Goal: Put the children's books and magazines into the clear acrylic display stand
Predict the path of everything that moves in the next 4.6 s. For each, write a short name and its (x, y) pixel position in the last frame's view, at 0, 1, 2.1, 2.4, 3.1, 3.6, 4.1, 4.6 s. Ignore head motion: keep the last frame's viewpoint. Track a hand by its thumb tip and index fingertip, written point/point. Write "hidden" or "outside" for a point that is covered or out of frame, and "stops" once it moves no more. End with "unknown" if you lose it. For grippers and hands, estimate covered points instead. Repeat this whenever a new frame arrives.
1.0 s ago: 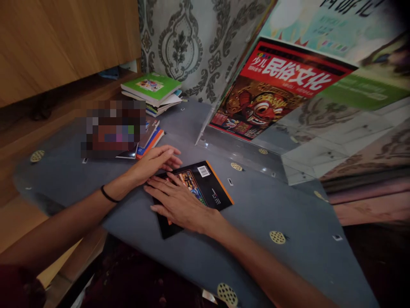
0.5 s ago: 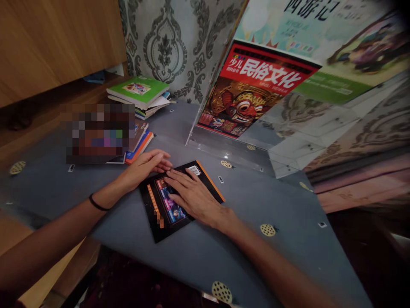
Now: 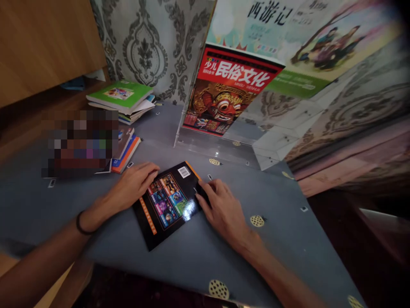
black and orange lion-cover animal book: (168, 202) (168, 202) (168, 202) (168, 202) (168, 202) (168, 202) (168, 202) (169, 179)
left hand: (158, 172)/(161, 174) (157, 173)/(161, 173) (189, 194)/(196, 184) (191, 198)/(197, 186) (198, 235)/(208, 228) (187, 276)/(209, 250) (138, 260)/(169, 248) unknown
right hand: (198, 193)/(197, 183) (149, 204)/(152, 181) (203, 180)/(191, 170) (203, 179)/(190, 171) (200, 182)/(191, 173) (197, 185)/(189, 174) (190, 194)/(182, 184) (226, 192)/(190, 191)

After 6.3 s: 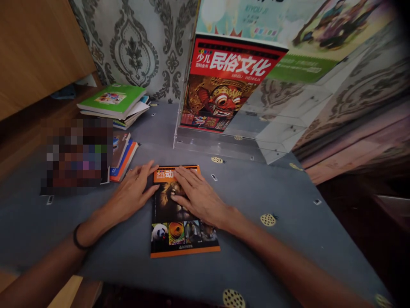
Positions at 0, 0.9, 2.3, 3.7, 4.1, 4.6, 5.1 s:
left hand: (157, 184)/(157, 160) (196, 202)/(201, 183) (170, 183)/(178, 177) (149, 172)/(159, 165) (150, 173)/(160, 167) (150, 173)/(159, 166) (188, 203)/(194, 190)
right hand: (171, 196)/(170, 174) (207, 171)/(195, 159) (197, 180)/(188, 170) (160, 188)/(158, 175) (168, 187)/(166, 175) (195, 174)/(190, 170) (204, 171)/(194, 164)

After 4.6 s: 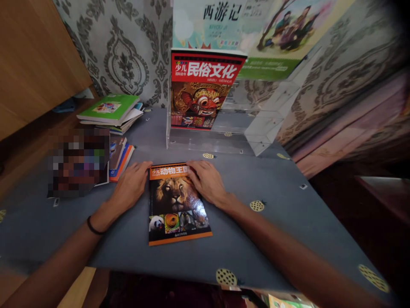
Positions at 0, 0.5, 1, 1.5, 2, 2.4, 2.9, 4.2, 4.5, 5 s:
black and orange lion-cover animal book: (176, 201) (176, 201) (176, 201) (176, 201) (176, 200) (180, 202) (198, 163) (230, 57) (218, 70) (209, 85)
left hand: (147, 171)/(154, 165) (182, 194)/(187, 183) (201, 225)/(208, 209) (195, 251)/(212, 240) (157, 190)/(153, 169) (167, 176)/(169, 171) (166, 128)/(173, 128) (174, 41)/(178, 59) (175, 57)/(179, 68) (175, 70)/(181, 77)
right hand: (187, 170)/(183, 167) (196, 166)/(187, 161) (194, 168)/(187, 162) (189, 171)/(185, 164) (177, 182)/(178, 168) (184, 176)/(185, 161) (227, 149)/(210, 142) (260, 65)/(245, 57) (245, 78)/(233, 63) (235, 88)/(229, 98)

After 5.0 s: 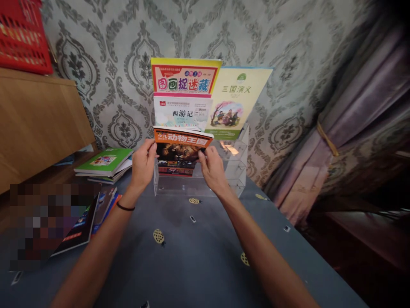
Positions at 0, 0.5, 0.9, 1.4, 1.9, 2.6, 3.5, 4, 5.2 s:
left hand: (156, 144)/(161, 146) (158, 150)/(159, 149) stops
right hand: (199, 152)/(197, 158) (196, 159)/(193, 153) stops

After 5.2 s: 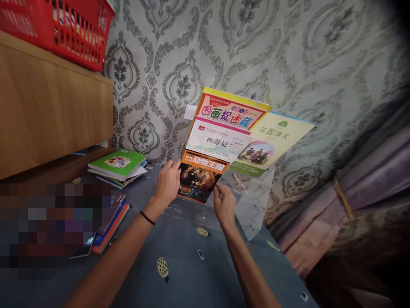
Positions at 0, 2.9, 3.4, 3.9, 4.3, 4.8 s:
black book with red stripes: (67, 225) (75, 220) (75, 219) (107, 233) (141, 296) (140, 295)
left hand: (177, 169)/(182, 161) (65, 211)/(44, 213) (58, 212)/(41, 219) (92, 223)/(86, 219) (138, 274)/(131, 265) (131, 239)/(144, 219)

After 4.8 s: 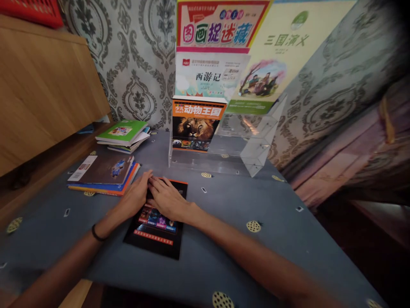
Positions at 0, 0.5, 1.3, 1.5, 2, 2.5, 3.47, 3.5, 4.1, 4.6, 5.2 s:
left hand: (146, 186)/(153, 171) (146, 188)/(153, 175) (146, 187)/(155, 177) (148, 188)/(157, 178) (181, 206)/(189, 197) (181, 213)/(189, 204) (172, 248)/(187, 238) (172, 250)/(186, 239) (169, 280)/(181, 259) (147, 274)/(158, 252) (143, 232)/(142, 210)
right hand: (147, 202)/(147, 186) (149, 200)/(150, 183) (185, 193)/(177, 184) (191, 188)/(182, 183) (193, 188)/(185, 177) (190, 191)/(181, 184) (190, 196)/(179, 188) stops

